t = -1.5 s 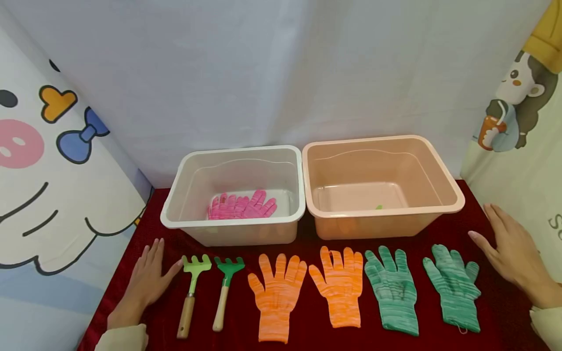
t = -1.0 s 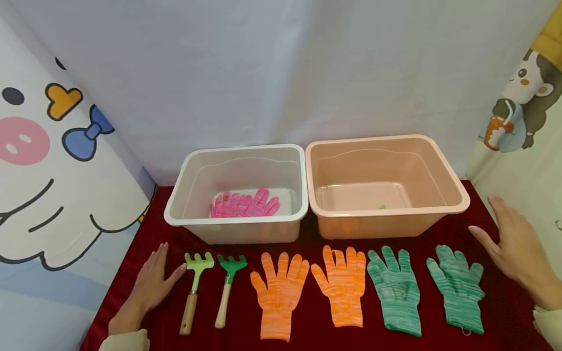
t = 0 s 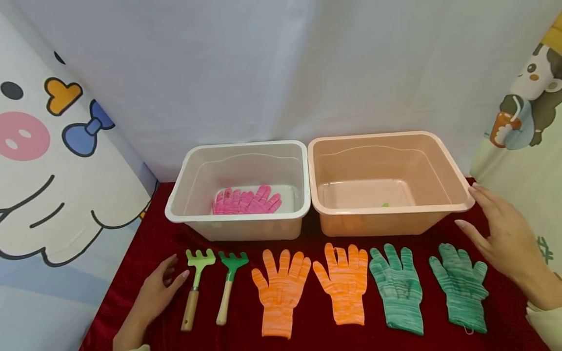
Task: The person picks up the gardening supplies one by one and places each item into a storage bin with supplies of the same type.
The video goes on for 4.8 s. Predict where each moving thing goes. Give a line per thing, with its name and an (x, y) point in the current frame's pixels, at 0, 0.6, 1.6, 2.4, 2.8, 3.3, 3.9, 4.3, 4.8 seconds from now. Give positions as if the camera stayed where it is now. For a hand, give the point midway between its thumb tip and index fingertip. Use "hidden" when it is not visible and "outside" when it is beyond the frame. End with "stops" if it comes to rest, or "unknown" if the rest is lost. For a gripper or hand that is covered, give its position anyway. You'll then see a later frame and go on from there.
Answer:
light green hand rake with wooden handle: (195, 286) (195, 286) (195, 286) (194, 286) (192, 284) (191, 278) (195, 273) (199, 271) (202, 267)
left hand: (185, 257) (191, 264) (198, 285) (196, 289) (194, 286) (197, 278) (200, 273) (203, 271) (205, 269)
right hand: (448, 204) (440, 208) (434, 213) (432, 214) stops

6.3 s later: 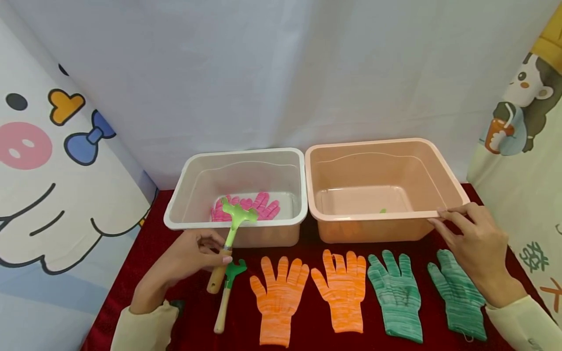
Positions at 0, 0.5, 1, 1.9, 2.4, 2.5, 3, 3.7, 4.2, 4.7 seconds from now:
light green hand rake with wooden handle: (228, 244) (252, 229) (270, 219) (299, 207) (311, 201) (312, 199) (318, 189) (328, 177) (332, 171) (340, 167)
left hand: (229, 249) (251, 235) (267, 227) (296, 217) (306, 210) (307, 208) (314, 198) (324, 186) (328, 179) (334, 176)

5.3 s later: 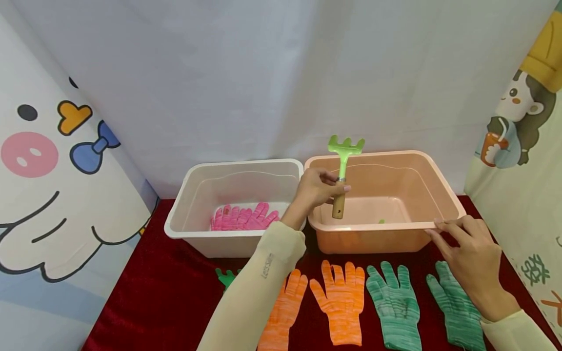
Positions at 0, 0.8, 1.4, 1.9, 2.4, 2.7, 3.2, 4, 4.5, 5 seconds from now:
light green hand rake with wooden handle: (342, 176) (350, 170) (352, 169) (328, 217) stops
left hand: (338, 185) (345, 179) (347, 179) (333, 180) (331, 175) (325, 171) (310, 174) (276, 186) (255, 192) (232, 194)

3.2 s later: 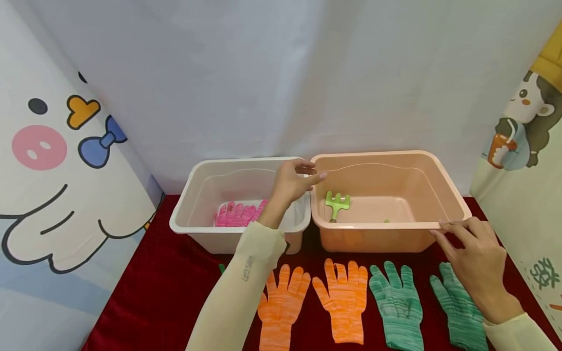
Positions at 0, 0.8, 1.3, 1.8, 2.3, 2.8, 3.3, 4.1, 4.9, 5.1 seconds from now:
dark green hand rake with pale wooden handle: (222, 269) (222, 269) (222, 269) (222, 269) (222, 269) (222, 269) (222, 269) (222, 269) (222, 269) (236, 288)
left hand: (315, 172) (281, 183) (260, 189) (238, 192) (219, 197) (194, 207) (183, 220) (196, 247) (224, 280) (228, 288)

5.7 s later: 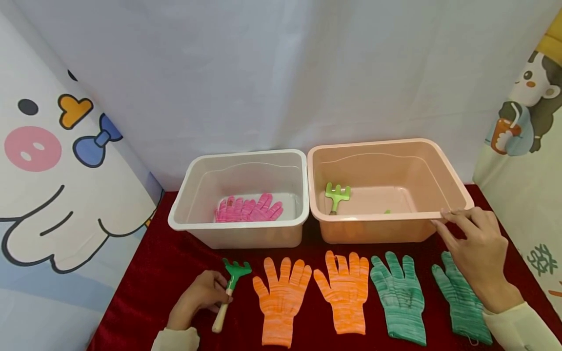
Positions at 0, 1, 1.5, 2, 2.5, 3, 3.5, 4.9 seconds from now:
dark green hand rake with pale wooden handle: (228, 293) (225, 281) (230, 279) (235, 280) (242, 275) (249, 258) (262, 237) (306, 194)
left hand: (230, 288) (229, 273) (235, 270) (240, 273) (246, 269) (252, 255) (263, 235) (304, 196)

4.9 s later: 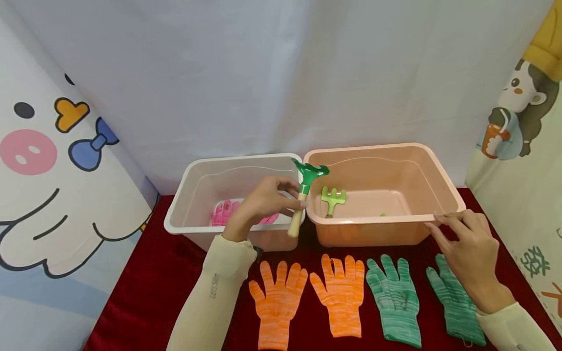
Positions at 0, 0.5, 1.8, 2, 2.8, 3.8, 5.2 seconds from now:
dark green hand rake with pale wooden handle: (302, 197) (319, 186) (354, 177) (359, 179) (367, 212) stops
left hand: (300, 199) (316, 189) (349, 178) (354, 180) (358, 180) (324, 174) (269, 184)

